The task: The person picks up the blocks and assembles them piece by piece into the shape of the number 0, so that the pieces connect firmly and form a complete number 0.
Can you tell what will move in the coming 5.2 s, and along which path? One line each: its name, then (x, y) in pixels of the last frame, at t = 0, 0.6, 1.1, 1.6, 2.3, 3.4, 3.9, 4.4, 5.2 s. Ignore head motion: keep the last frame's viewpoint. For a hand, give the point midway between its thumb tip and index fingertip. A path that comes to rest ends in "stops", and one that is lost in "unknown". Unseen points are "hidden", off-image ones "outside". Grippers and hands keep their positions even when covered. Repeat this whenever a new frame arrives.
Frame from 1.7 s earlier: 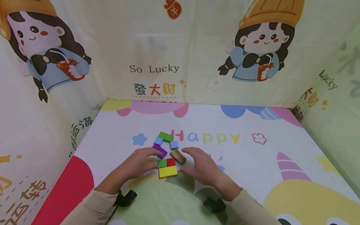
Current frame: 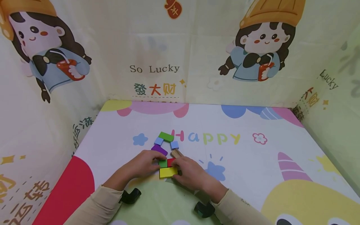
yellow rectangular block: (168, 173) (169, 173) (169, 174) (168, 174) (166, 177) (162, 182) stops
small green square block: (163, 164) (162, 164) (161, 165) (159, 166) (156, 169) (152, 173) stops
left hand: (163, 166) (162, 167) (161, 168) (159, 168) (156, 171) (152, 176) (150, 176) (150, 176) (152, 181)
right hand: (171, 173) (171, 174) (171, 175) (170, 176) (169, 180) (165, 185) stops

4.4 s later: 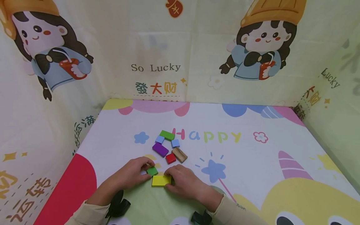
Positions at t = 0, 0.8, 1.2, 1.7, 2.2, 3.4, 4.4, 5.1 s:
small red square block: (170, 159) (170, 159) (170, 159) (170, 159) (170, 159) (170, 158) (173, 160) (174, 167)
left hand: (151, 174) (153, 179) (154, 179) stops
right hand: (165, 184) (165, 184) (165, 183) (171, 172) (174, 164) (168, 160) (174, 163) (175, 170)

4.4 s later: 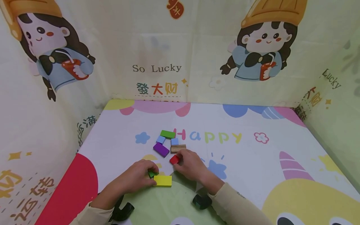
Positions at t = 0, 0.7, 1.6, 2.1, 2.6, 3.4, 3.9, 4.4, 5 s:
small red square block: (174, 160) (175, 167) (174, 173) stops
right hand: (174, 163) (175, 170) (175, 176) (176, 178) (177, 179) (175, 181) stops

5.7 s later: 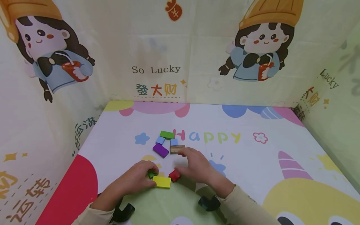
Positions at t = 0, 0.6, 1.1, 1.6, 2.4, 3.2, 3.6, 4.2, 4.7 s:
brown wooden rectangular block: (177, 149) (177, 150) (178, 150) (177, 152) (178, 155) (176, 155) (177, 155) (176, 157) (176, 158)
right hand: (176, 162) (178, 153) (179, 152) (180, 154) (179, 157) (177, 156) stops

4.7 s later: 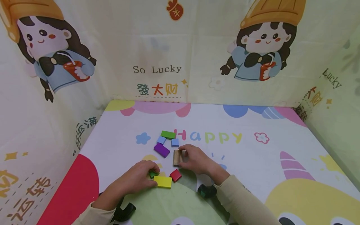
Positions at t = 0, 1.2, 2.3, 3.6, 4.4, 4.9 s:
right hand: (178, 158) (178, 160) (177, 162) (177, 150) (174, 143) (174, 141)

